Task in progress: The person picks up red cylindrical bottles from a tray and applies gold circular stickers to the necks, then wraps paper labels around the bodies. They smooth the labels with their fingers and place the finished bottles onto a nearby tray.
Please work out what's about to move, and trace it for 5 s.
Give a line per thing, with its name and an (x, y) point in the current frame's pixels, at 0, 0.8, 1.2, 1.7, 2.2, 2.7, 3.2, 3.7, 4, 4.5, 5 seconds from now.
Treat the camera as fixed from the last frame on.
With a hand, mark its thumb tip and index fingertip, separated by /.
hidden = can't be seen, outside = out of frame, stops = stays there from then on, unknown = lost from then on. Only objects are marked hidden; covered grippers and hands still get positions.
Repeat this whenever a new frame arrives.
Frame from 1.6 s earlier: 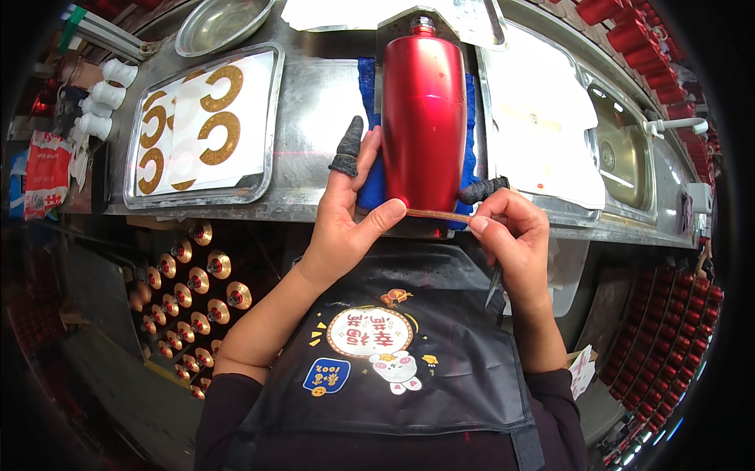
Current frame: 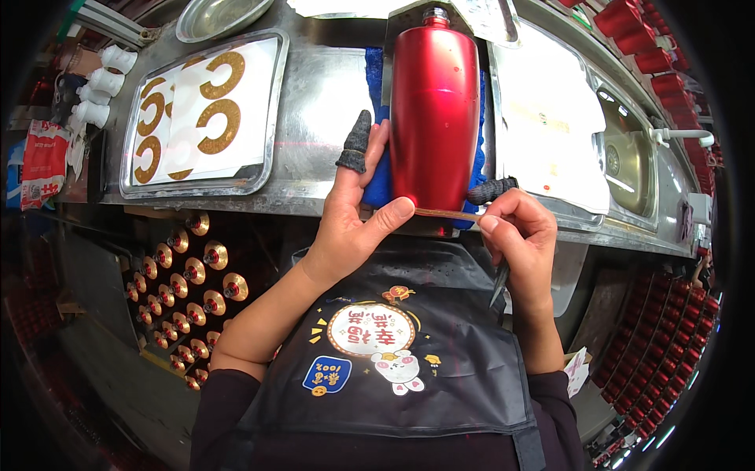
red bottle: (434, 115) (423, 110) (426, 110) (427, 105) (419, 111) (425, 106) (417, 110) (427, 109) (426, 108) (415, 110) (423, 110)
thin gold strip: (444, 214) (434, 209) (444, 207) (429, 207) (430, 207) (441, 207) (429, 210) (447, 207) (433, 209) (429, 210) (442, 208)
dark blue squeegee: (499, 284) (492, 275) (489, 269) (480, 267) (496, 273) (499, 277) (502, 281) (494, 268) (492, 271) (506, 279) (499, 269)
left hand: (410, 203)/(374, 131) (383, 237)/(385, 211) (389, 231)/(404, 209) (412, 201)/(440, 149) (379, 230)/(392, 196) (421, 204)/(443, 174) (381, 229)/(381, 199) (401, 219)/(424, 205) (422, 208)/(441, 158) (382, 234)/(378, 196) (382, 224)/(398, 199)
right hand: (485, 216)/(490, 225) (476, 213)/(482, 221) (470, 210)/(478, 216) (460, 212)/(462, 213) (475, 215)/(477, 216) (465, 210)/(468, 211) (479, 221)/(486, 224) (471, 209)/(475, 210) (465, 213)/(472, 214) (487, 218)/(493, 221) (480, 210)/(484, 214)

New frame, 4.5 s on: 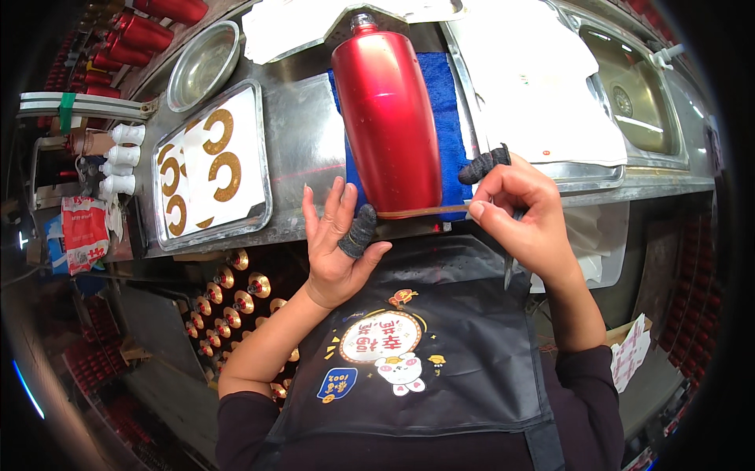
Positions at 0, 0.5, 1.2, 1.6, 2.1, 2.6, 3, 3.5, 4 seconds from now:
thin gold strip: (420, 212) (432, 207) (441, 204) (414, 215) (433, 208) (409, 215) (422, 212) (403, 215) (420, 211)
dark blue squeegee: (510, 268) (503, 258) (499, 256) (494, 269) (503, 260) (492, 269) (499, 263) (484, 268) (487, 261)
left hand: (387, 244)/(373, 210) (382, 235)/(385, 209) (396, 227)/(410, 214) (396, 226)/(371, 176) (395, 235)/(400, 214) (386, 230)/(364, 188) (386, 237)/(386, 215) (397, 219)/(370, 171) (385, 236)/(390, 217)
right hand: (476, 208)/(483, 210) (470, 201)/(475, 204) (468, 199)/(474, 202) (459, 219)/(466, 217) (469, 205)/(479, 206) (452, 217)/(460, 217) (463, 208)/(471, 211) (444, 215)/(451, 217) (449, 209)/(459, 210)

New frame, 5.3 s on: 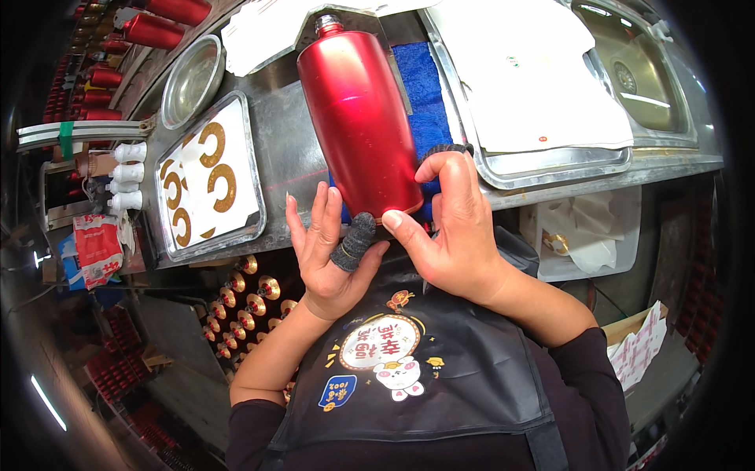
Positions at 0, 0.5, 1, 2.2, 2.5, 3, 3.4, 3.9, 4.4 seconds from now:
thin gold strip: (403, 214) (396, 215) hidden (389, 214) (390, 217) (391, 222) (392, 225) (393, 232) (393, 232)
gold-lettered label decal: hidden hidden hidden (529, 86) (529, 86) (529, 86) (529, 86) (529, 86) (521, 71)
dark blue squeegee: hidden hidden (428, 279) hidden hidden hidden hidden hidden (566, 115)
left hand: (377, 242)/(365, 209) (365, 248)/(344, 211) (366, 235)/(373, 209) (365, 205)/(337, 163) (372, 198)/(367, 155) (407, 210)/(411, 176) (397, 218)/(375, 159) (368, 250)/(323, 157) (357, 242)/(314, 151)
right hand: (396, 214)/(423, 175) (374, 223)/(414, 172) (406, 209)/(417, 177) (432, 242)/(426, 214) (411, 258)/(395, 237) (452, 253)/(440, 237) (569, 150)/(565, 131) (540, 104)/(533, 67) (519, 72)/(503, 43)

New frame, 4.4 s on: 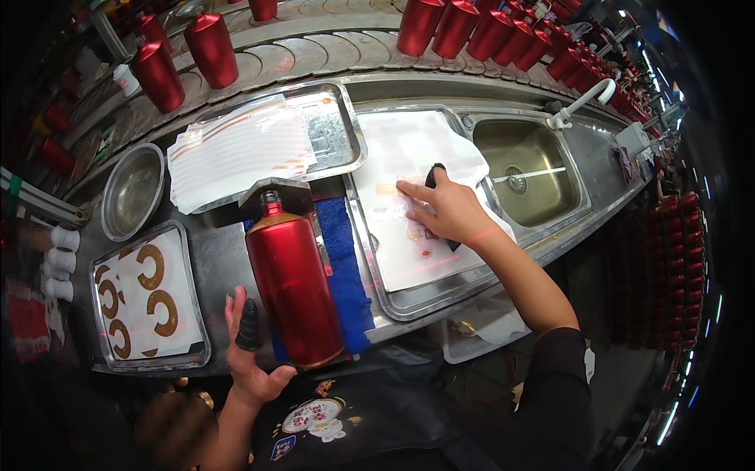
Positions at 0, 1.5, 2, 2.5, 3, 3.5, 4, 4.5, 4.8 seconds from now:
gold-lettered label decal: (415, 214) (407, 151) (330, 374) (291, 285) (287, 292) (286, 291) (286, 292) (288, 289) (295, 288)
dark blue squeegee: (453, 241) (452, 170) (453, 364) (355, 252) hidden hidden hidden hidden hidden
left hand: (293, 371)/(250, 298) (341, 355)/(290, 293) (275, 368)/(238, 280) (286, 324)/(265, 304) (306, 344)/(264, 274) (304, 342)/(258, 273) (307, 344)/(269, 273) (291, 338)/(248, 264) (308, 350)/(270, 274)
right hand: (414, 212)/(402, 187) (426, 123)/(431, 122) (377, 310)/(400, 292) (316, 195)/(308, 176) (329, 336)/(303, 275) (318, 326)/(291, 260) (314, 329)/(283, 259) (329, 296)/(308, 233) (328, 329)/(304, 258)

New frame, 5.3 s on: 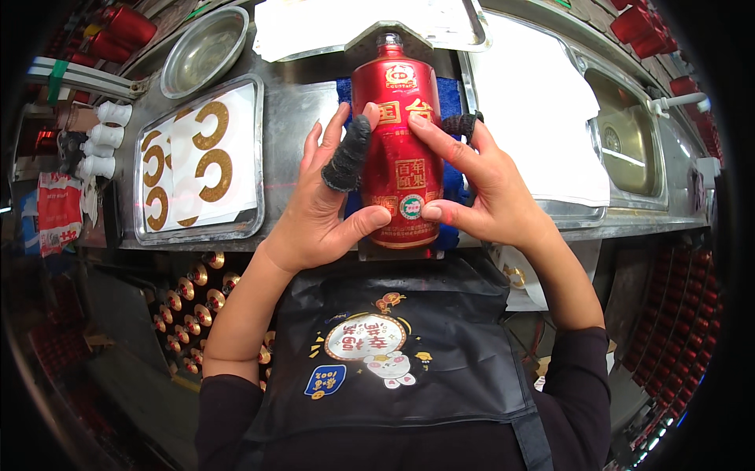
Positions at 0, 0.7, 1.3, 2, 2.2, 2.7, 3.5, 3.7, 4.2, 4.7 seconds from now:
thin gold strip: (405, 244) (412, 246) (414, 249) (407, 247) (386, 246) (401, 246) (400, 245) (400, 245) (404, 244) (399, 241)
gold-lettered label decal: (406, 146) (406, 150) (409, 156) (397, 152) (387, 150) (372, 151) (423, 143) stops
dark blue squeegee: hidden (531, 138) (444, 47) (429, 125) (433, 243) (465, 212) (402, 238) (456, 250) (480, 239) (478, 240)
left hand: (391, 221)/(380, 123) (397, 240)/(374, 133) (403, 245)/(332, 113) (387, 265)/(336, 130) (400, 252)/(347, 127) (387, 244)/(358, 133) (410, 238)/(356, 140) (420, 252)/(351, 141) (419, 250)/(363, 153) (417, 246)/(371, 159)
right hand: (425, 218)/(416, 126) (547, 97)/(520, 88) (434, 53)/(435, 20) (426, 233)/(421, 222) (439, 257)/(440, 251) (465, 196)/(472, 196) (395, 257)/(391, 244) (436, 255)/(458, 249) (474, 235)/(490, 229) (474, 234)/(490, 227)

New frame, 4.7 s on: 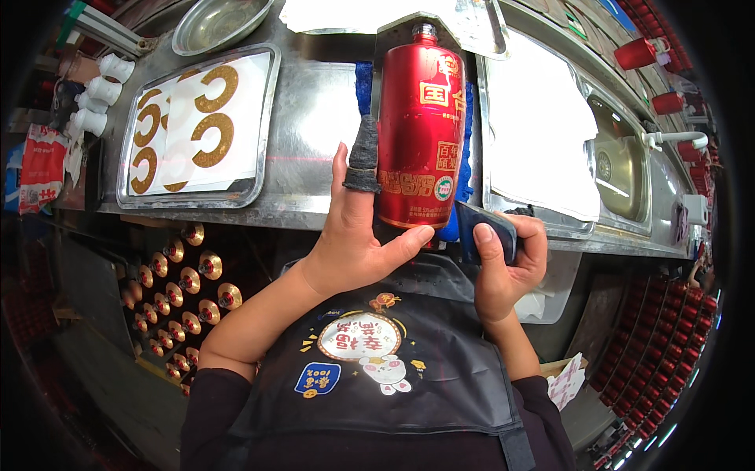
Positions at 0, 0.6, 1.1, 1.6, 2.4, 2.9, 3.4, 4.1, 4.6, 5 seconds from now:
red bottle: (421, 131) (419, 132) (420, 131) (427, 129) (428, 109) (420, 129) (414, 137) (413, 136) (411, 133) (419, 134)
thin gold strip: (407, 225) (401, 223) (420, 226) (420, 227) (420, 230) (421, 232) (410, 237) (405, 235) (396, 233) (411, 231)
gold-lettered label decal: (444, 128) (439, 128) (441, 128) (451, 129) (445, 104) (429, 109) (409, 144) (395, 138) (381, 136) (392, 131)
dark blue squeegee: (484, 233) (469, 248) (457, 269) (470, 197) (453, 163) (438, 139) (476, 81) (453, 173) (466, 217) (467, 201)
left hand: (423, 233)/(388, 139) (403, 226)/(371, 136) (407, 214)/(365, 135) (400, 181)/(370, 133) (321, 180)/(315, 139) (421, 239)/(378, 118) (421, 238)/(372, 116) (408, 240)/(368, 115) (407, 235)/(384, 125) (417, 235)/(385, 120)
right hand: (481, 227)/(496, 222) (442, 221)/(454, 222) (435, 223)/(454, 218) (472, 204)/(475, 179) (360, 175)/(361, 160) (429, 135)/(436, 107) (453, 78)/(468, 55) (452, 205)/(455, 191) (459, 218)/(478, 201) (475, 192)/(484, 176)

